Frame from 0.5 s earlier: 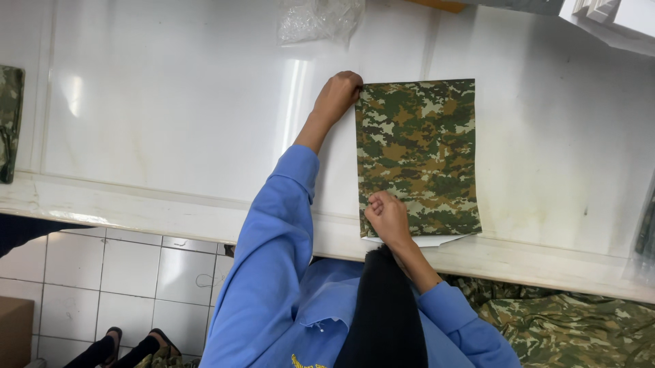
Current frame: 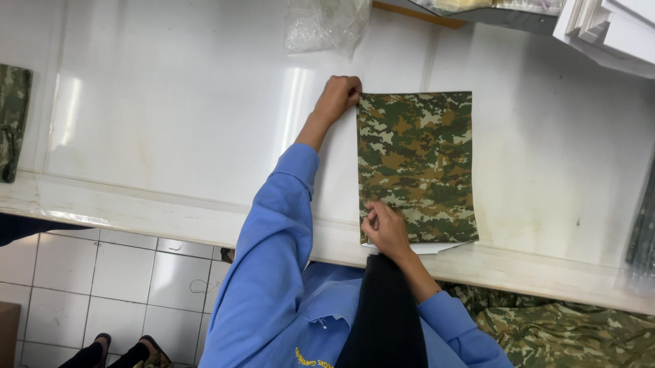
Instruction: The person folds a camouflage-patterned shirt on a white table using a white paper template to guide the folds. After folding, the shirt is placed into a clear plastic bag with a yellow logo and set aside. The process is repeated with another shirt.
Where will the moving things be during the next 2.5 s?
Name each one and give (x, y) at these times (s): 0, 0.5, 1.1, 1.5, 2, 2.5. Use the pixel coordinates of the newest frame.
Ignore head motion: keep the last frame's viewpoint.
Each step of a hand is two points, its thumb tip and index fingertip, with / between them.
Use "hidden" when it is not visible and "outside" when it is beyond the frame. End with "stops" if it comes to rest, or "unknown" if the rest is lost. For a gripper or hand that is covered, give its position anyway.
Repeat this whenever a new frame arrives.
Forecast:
folded camouflage shirt: (417, 168) (417, 171) (402, 166) (406, 164) (412, 157) (424, 174)
clear plastic bag with yellow logo: hidden hidden outside outside outside (555, 115)
left hand: (364, 96)/(368, 92) (402, 166)/(394, 130) (405, 256)/(430, 221) (424, 253)/(437, 215) (406, 222)/(422, 185) (444, 221)/(425, 177)
right hand: (368, 226)/(369, 213) (448, 210)/(461, 194) outside outside outside (441, 136)/(439, 136)

